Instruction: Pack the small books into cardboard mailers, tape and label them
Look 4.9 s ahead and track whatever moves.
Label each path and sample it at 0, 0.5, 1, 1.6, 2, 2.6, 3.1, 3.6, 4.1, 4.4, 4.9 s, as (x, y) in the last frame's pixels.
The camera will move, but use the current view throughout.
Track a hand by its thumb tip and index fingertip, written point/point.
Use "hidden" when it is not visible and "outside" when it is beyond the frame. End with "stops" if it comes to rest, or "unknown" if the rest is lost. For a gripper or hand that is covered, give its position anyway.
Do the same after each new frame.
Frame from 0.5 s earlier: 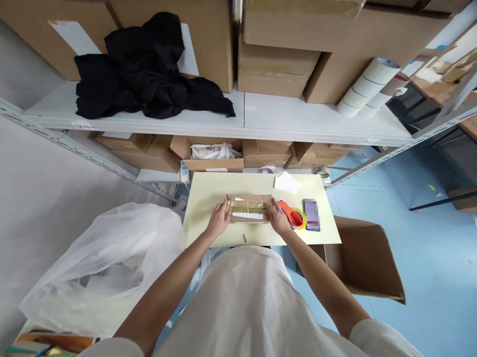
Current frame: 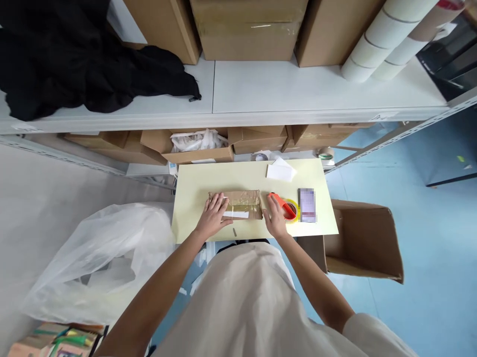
small cardboard mailer box: (236, 205) (238, 206) (234, 211) (222, 218) (222, 218) (222, 218) (222, 218) (226, 215) (234, 211) stops
blue and orange tape dispenser: (286, 208) (285, 208) (261, 201) (246, 206) (239, 207) (250, 209) (249, 210) (251, 211) (281, 211) (277, 210) (293, 215)
left hand: (233, 221)/(230, 200) (235, 223)/(229, 201) (232, 226)/(228, 204) (218, 200)/(224, 197) (210, 203)/(212, 207) (200, 207)/(200, 212) (204, 211)/(198, 200) (218, 227)/(222, 196) (221, 226)/(225, 196) (256, 229)/(255, 197) (256, 227)/(260, 200)
right hand: (266, 212)/(266, 199) (273, 219)/(278, 211) (266, 197)/(274, 207) (244, 202)/(258, 207) (234, 206)/(251, 210) (244, 206)/(261, 211) (243, 206)/(261, 212) (245, 207)/(264, 212) (277, 209)/(290, 213) (274, 207)/(285, 211) (291, 213)/(302, 217)

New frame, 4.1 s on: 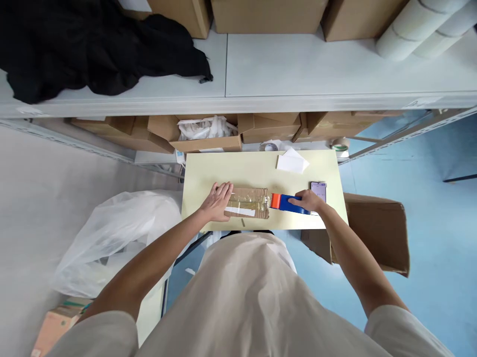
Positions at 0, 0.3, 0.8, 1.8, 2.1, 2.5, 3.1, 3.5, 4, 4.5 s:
small cardboard mailer box: (244, 202) (241, 201) (242, 202) (247, 202) (241, 203) (239, 199) (228, 192) (229, 191) (242, 183) (256, 175)
blue and orange tape dispenser: (291, 203) (286, 202) (303, 208) (295, 195) (292, 198) (292, 199) (292, 199) (293, 198) (287, 196) (287, 205)
left hand: (230, 216)/(234, 186) (265, 221)/(265, 189) (266, 218)/(270, 192) (243, 204)/(225, 182) (225, 212)/(217, 193) (225, 209)/(222, 195) (222, 203)/(210, 184) (246, 213)/(250, 185) (255, 200)/(253, 181) (292, 187)/(288, 187)
right hand: (288, 201)/(301, 206) (284, 199)/(295, 204) (302, 206)/(313, 210) (290, 202)/(293, 202) (287, 208)/(290, 197) (258, 212)/(262, 195) (258, 205)/(262, 197) (283, 211)/(293, 202) (287, 201)/(288, 200) (297, 205)/(290, 205)

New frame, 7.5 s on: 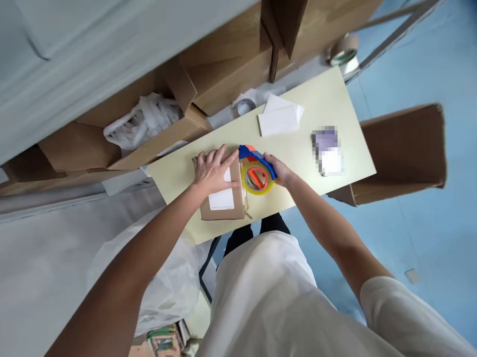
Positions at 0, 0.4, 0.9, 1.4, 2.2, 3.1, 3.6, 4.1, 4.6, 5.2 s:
small cardboard mailer box: (221, 188) (221, 191) (223, 195) (213, 188) (212, 189) (209, 183) (211, 181) (220, 178) (221, 176) (205, 168)
blue and orange tape dispenser: (256, 172) (255, 171) (265, 190) (260, 181) (263, 211) (265, 187) (255, 181) (255, 157) (264, 219) (260, 158)
left hand: (239, 185)/(237, 153) (241, 182)/(234, 152) (243, 185)/(233, 154) (221, 170)/(202, 147) (218, 166)/(218, 162) (232, 190)/(220, 162) (223, 178)/(197, 161) (231, 180)/(211, 152) (231, 179)/(209, 153) (235, 195)/(210, 173)
right hand: (263, 152)/(259, 160) (260, 179)/(260, 157) (272, 203)/(268, 175) (268, 187)/(254, 169) (271, 222)/(269, 196) (270, 200)/(268, 174) (258, 190)/(257, 166) (259, 169)/(254, 149) (267, 232)/(265, 204) (267, 169)/(259, 153)

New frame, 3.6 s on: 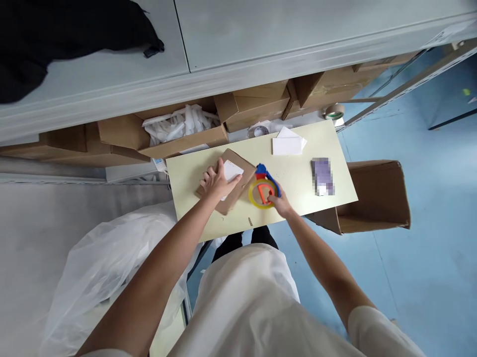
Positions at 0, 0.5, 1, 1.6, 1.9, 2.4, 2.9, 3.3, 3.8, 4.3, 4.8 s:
small cardboard mailer box: (227, 180) (234, 180) (235, 178) (225, 168) (225, 171) (226, 186) (228, 187) (230, 191) (234, 195) stops
blue and orange tape dispenser: (263, 188) (265, 169) (266, 223) (270, 170) (268, 171) (281, 195) (284, 185) (288, 172) outside outside outside
left hand: (240, 178)/(220, 161) (245, 182)/(233, 156) (245, 182)/(232, 156) (248, 193)/(229, 172) (238, 194)/(245, 154) (236, 208)/(247, 172) (240, 209)/(246, 171) (248, 193)/(247, 174) (236, 203)/(232, 185) (238, 203)/(233, 185) (223, 221)/(203, 202)
right hand: (267, 194)/(269, 175) (270, 177)/(267, 161) (269, 234)/(269, 210) (277, 178)/(271, 165) (275, 177)/(269, 164) (290, 197)/(276, 183) unknown

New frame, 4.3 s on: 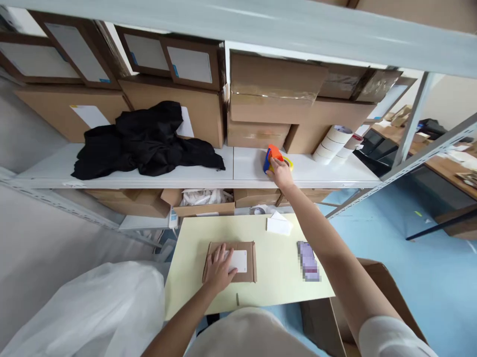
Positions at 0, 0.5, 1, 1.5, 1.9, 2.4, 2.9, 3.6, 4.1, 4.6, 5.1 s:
small cardboard mailer box: (231, 262) (231, 262) (243, 265) (249, 265) stops
left hand: (233, 269)/(232, 250) (214, 288)/(202, 264) (224, 268)/(219, 275) (241, 273)/(236, 254) (250, 259)/(246, 244) (262, 243)/(259, 236) (267, 235)/(264, 231) (267, 234)/(265, 230) (278, 221)/(277, 222) (276, 221)/(274, 213) (270, 220)/(268, 223)
right hand: (269, 171)/(269, 160) (258, 292)/(261, 256) (266, 261)/(266, 272) (265, 270)/(265, 255) (279, 237)/(278, 228) (283, 243)/(278, 236) (282, 245)/(277, 239) (284, 234)/(285, 237) (284, 222)/(284, 215) (281, 221)/(277, 222) (282, 224)/(279, 219)

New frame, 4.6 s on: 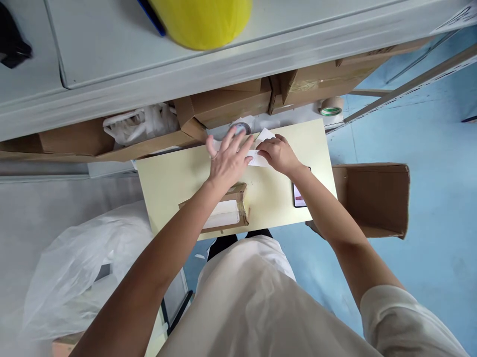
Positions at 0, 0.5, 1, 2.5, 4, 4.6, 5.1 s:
white shipping label: hidden (239, 163) (226, 164) (126, 336) (211, 235) (179, 247) (174, 265)
stack of white labels: (261, 148) (269, 157) (260, 150) (265, 151) stops
left hand: (247, 157)/(245, 142) (241, 151)/(241, 156) (222, 150)/(224, 155) outside/(133, 348) (111, 191)/(115, 194) (122, 209)/(116, 193) (141, 277)/(145, 269)
right hand: (260, 151)/(256, 152) (263, 155)/(259, 146) (250, 154)/(252, 134) (151, 350)/(130, 347) (234, 266)/(239, 263) (192, 258)/(201, 257) (201, 270)/(211, 239)

